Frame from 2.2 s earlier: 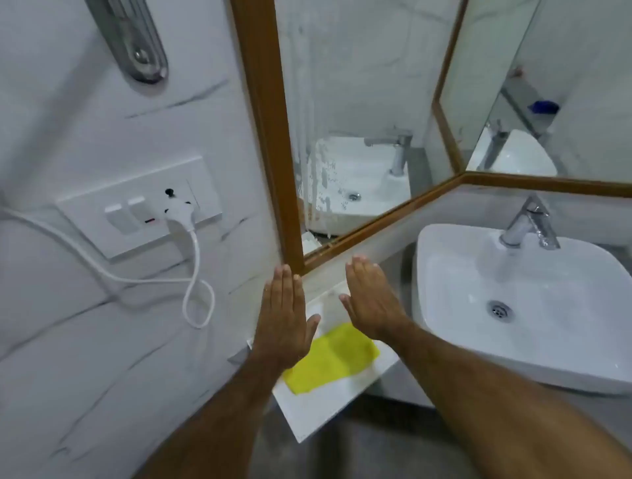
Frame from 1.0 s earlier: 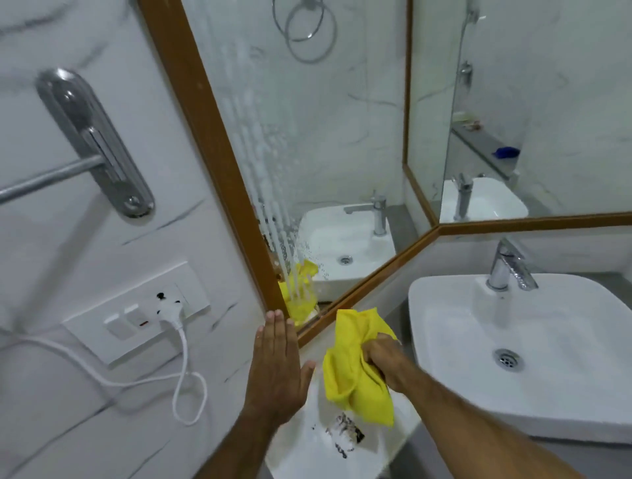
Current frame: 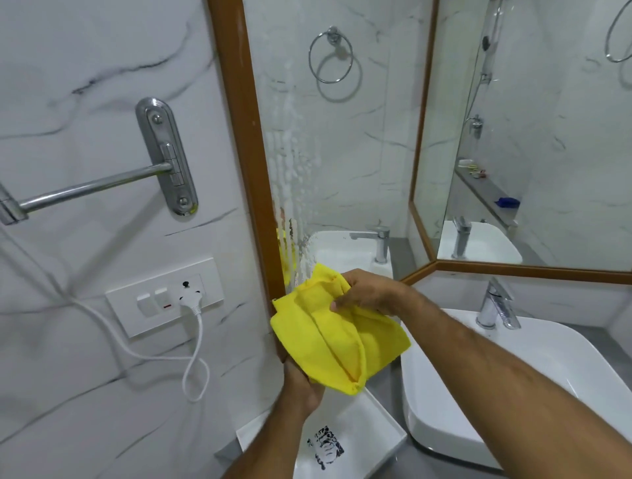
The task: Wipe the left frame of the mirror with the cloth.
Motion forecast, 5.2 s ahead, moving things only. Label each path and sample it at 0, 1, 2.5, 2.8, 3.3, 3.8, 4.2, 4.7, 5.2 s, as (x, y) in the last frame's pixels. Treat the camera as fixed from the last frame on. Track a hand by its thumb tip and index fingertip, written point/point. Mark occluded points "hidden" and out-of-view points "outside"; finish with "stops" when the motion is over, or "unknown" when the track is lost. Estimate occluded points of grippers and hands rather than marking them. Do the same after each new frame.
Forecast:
yellow cloth: (336, 334) (342, 359) outside outside outside outside outside (304, 55) (302, 34)
left hand: (303, 337)/(321, 328) (296, 341)/(325, 330) outside outside outside outside outside (230, 19)/outside (242, 96)/outside
right hand: (333, 310)/(326, 301) (332, 332)/(337, 329) outside outside outside outside outside (272, 101)/(260, 56) (266, 73)/(252, 26)

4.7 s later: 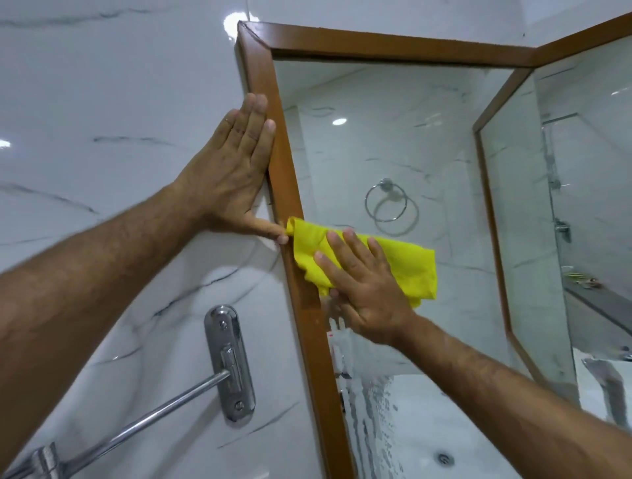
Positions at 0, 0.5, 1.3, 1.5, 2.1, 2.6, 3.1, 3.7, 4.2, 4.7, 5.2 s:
yellow cloth: (363, 262) (355, 240) (371, 338) (371, 361) (385, 446) outside outside outside outside outside outside
left hand: (291, 232)/(269, 115) (303, 292)/(280, 177) (325, 348)/(295, 240) (326, 379)/(300, 271) (354, 424)/(306, 321) (360, 460)/(314, 381) outside/(314, 384) outside/(326, 452) outside/(327, 456) outside/(325, 456) outside/(331, 465)
right hand: (333, 284)/(320, 248) (326, 262)/(312, 226) (358, 356)/(332, 321) (344, 381)/(333, 343) (388, 443)/(350, 417) outside/(352, 478) outside outside outside outside outside

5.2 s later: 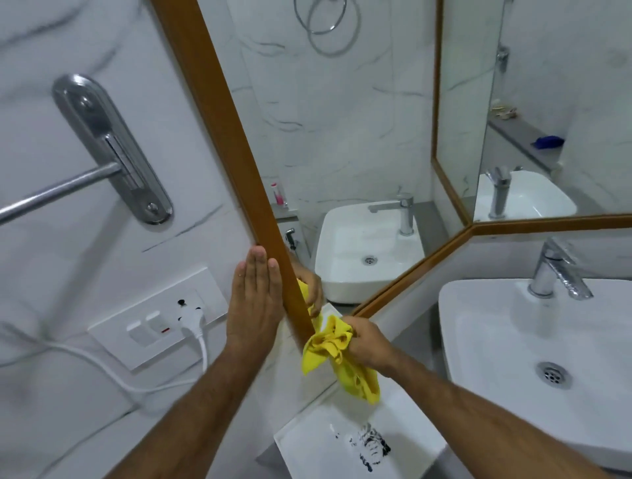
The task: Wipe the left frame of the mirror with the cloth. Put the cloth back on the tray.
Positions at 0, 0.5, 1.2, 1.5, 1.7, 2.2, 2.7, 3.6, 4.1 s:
yellow cloth: (341, 358) outside outside outside (257, 76) (291, 176) (316, 241) (367, 421) (372, 435)
left hand: (278, 305)/(267, 254) outside outside outside outside (207, 81)/outside (271, 230)/(235, 181) outside/(311, 438) (352, 419)/(343, 369)
right hand: (335, 340)/(329, 338) (303, 14)/outside outside (213, 3)/outside (248, 127)/(249, 71) (282, 192)/(277, 158) (313, 240)/(294, 224) (371, 439)/(348, 420) (383, 390)/(392, 356)

